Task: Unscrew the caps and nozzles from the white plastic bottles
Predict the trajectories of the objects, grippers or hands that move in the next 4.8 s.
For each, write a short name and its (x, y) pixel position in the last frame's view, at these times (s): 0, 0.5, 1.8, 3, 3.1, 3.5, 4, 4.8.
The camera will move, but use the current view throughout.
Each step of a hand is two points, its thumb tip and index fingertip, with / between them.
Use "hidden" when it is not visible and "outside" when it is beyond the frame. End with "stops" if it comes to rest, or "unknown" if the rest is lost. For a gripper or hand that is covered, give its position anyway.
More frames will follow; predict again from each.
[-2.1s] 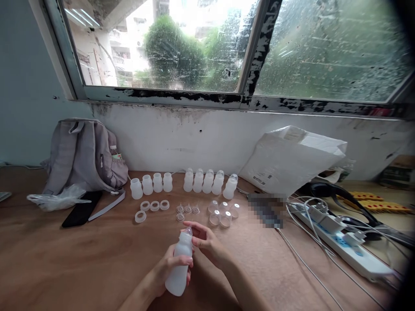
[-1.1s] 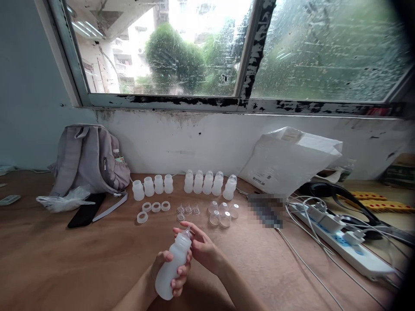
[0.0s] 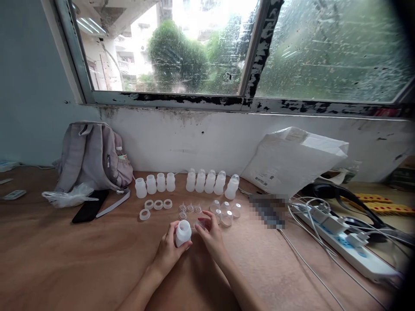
white plastic bottle: (184, 234) (183, 232) (181, 184) stops
white screw ring: (200, 226) (198, 231) (193, 230) (187, 229) (183, 230) (176, 241) (175, 241) (158, 217)
clear bottle nozzle: (202, 224) (198, 228) (193, 228) (190, 228) (188, 230) (180, 239) (180, 241) (191, 225)
left hand: (189, 242)/(182, 225) (184, 237)/(186, 226) (183, 183)/(185, 178) (181, 237)/(184, 218) (178, 241)/(179, 221) (177, 245)/(181, 233) (178, 247)/(183, 234) (160, 222)/(159, 212)
right hand: (198, 223)/(203, 212) (196, 230)/(197, 217) (195, 234)/(192, 218) (192, 230)/(191, 227) (189, 233)/(188, 230) (181, 243)/(179, 239) (184, 242)/(180, 238) (195, 230)/(193, 225)

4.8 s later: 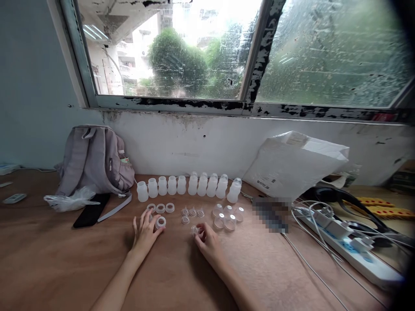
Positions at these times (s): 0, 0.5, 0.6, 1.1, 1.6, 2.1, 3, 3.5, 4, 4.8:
clear bottle nozzle: (195, 230) (194, 220) stops
white plastic bottle: (193, 186) (193, 186) (193, 186) (193, 186) (193, 186) (192, 188) (184, 246) (183, 256) stops
clear dome cap: (194, 175) (194, 175) (194, 175) (194, 175) (194, 175) (197, 191) (205, 239) (208, 249) (206, 250) (208, 252)
white screw ring: hidden hidden hidden hidden hidden hidden (199, 240) (203, 249) (202, 250) (204, 253)
left hand: (162, 227)/(161, 217) (158, 222)/(152, 207) (158, 221)/(153, 207) (158, 223)/(162, 217) (156, 224)/(160, 216) (157, 224)/(160, 217) (185, 255)/(186, 237) (187, 265)/(185, 246) (185, 265)/(182, 248) (186, 267)/(183, 250)
right hand: (199, 235)/(197, 230) (196, 222)/(194, 218) (196, 221)/(194, 218) (196, 215)/(196, 213) (193, 184)/(195, 172) (193, 180)/(194, 177) (206, 229)/(201, 236) (207, 233)/(209, 245) (207, 235)/(208, 246) (212, 236)/(211, 251)

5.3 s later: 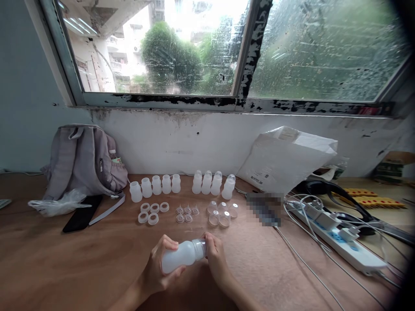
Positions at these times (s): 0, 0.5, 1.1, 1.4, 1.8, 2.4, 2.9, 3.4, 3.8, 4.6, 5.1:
white plastic bottle: (179, 257) (177, 256) (180, 259) (169, 247) (176, 253) (176, 253) (175, 253) (176, 253) (176, 252) (178, 249) (186, 257)
clear dome cap: (203, 248) (202, 249) (203, 246) (218, 234) (241, 216) (237, 219) stops
white screw ring: (198, 250) (196, 250) (198, 248) (185, 236) (190, 245) (190, 245) (189, 246) (190, 244) (190, 245) (194, 240) (202, 246)
clear bottle nozzle: hidden hidden (203, 244) (192, 232) (197, 242) (196, 242) (196, 243) (197, 242) (197, 242) (200, 236) (207, 242)
left hand: (179, 269)/(176, 251) (179, 266)/(175, 248) (178, 269)/(178, 253) (170, 257)/(169, 243) (175, 261)/(177, 247) (175, 261)/(177, 247) (175, 261)/(177, 247) (174, 260)/(177, 247) (174, 259)/(176, 247) (179, 257)/(177, 241) (190, 268)/(187, 254)

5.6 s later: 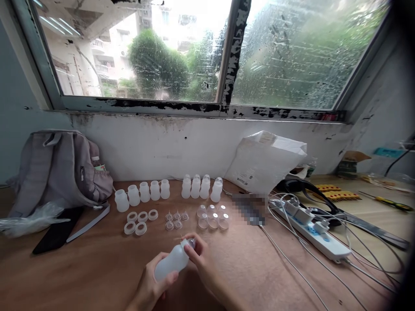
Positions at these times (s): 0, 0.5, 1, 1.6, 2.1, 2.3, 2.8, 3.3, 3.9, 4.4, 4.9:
white plastic bottle: (171, 263) (167, 254) (167, 255) (167, 253) (167, 254) (167, 254) (167, 254) (168, 254) (168, 253) (165, 248) (168, 248)
left hand: (175, 269)/(173, 262) (161, 259)/(165, 243) (160, 262)/(166, 244) (161, 261)/(165, 243) (161, 262)/(165, 243) (161, 262)/(165, 243) (161, 262)/(166, 243) (162, 262)/(166, 243) (162, 261)/(165, 242) (162, 256)/(162, 239) (162, 258)/(166, 240)
right hand: (185, 246)/(184, 244) (189, 235)/(190, 243) (187, 239)/(188, 246) (188, 242)/(186, 238) (188, 242)/(186, 242) (188, 246)/(186, 240) (189, 242)/(188, 241) (189, 244)/(189, 241) (193, 240)/(192, 236) (186, 248)/(185, 243) (185, 244)/(184, 248)

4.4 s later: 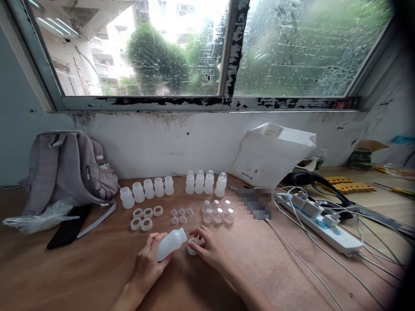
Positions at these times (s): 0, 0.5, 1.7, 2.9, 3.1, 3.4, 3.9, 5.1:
white plastic bottle: (171, 244) (174, 243) (178, 186) stops
white screw ring: (193, 247) (193, 247) (191, 247) (188, 248) (187, 249) (185, 251) (184, 251) (160, 224)
clear bottle nozzle: (195, 243) (195, 243) (192, 243) (191, 246) (191, 248) (190, 250) (189, 249) (193, 233)
left hand: (168, 251)/(168, 235) (168, 253)/(171, 235) (154, 235)/(157, 226) (182, 260)/(184, 239) (195, 259)/(193, 238) (192, 257)/(191, 243) (189, 256)/(190, 243) (162, 227)/(161, 218)
right hand: (191, 243)/(190, 238) (190, 239)/(189, 243) (180, 181)/(179, 184) (192, 245)/(193, 247) (193, 245)/(193, 248) (192, 246)/(191, 249) (194, 250)/(189, 246) (197, 237)/(193, 231)

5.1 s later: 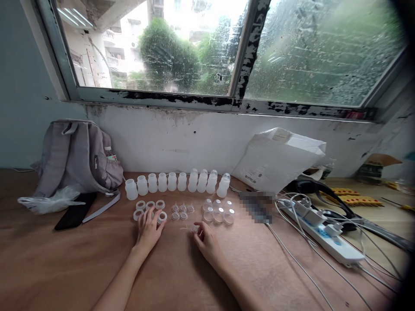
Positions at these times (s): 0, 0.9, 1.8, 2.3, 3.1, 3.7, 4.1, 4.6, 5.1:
clear bottle nozzle: (194, 228) (192, 215) stops
capped white plastic bottle: (193, 181) (193, 181) (193, 181) (193, 181) (193, 181) (193, 181) (190, 184) (184, 231) (188, 240)
left hand: (163, 220)/(163, 211) (149, 219)/(150, 217) (158, 219)/(154, 220) (155, 219)/(154, 220) (154, 220)/(156, 220) (156, 220)/(158, 220) (156, 219)/(159, 219) (183, 238)/(181, 217) (193, 252)/(187, 231)
right hand: (197, 233)/(194, 226) (194, 216)/(192, 214) (194, 217)/(192, 213) (194, 216)/(192, 213) (192, 215)/(193, 209) (196, 176)/(196, 166) (191, 180)/(195, 175) (193, 221)/(194, 217) (190, 229)/(193, 237)

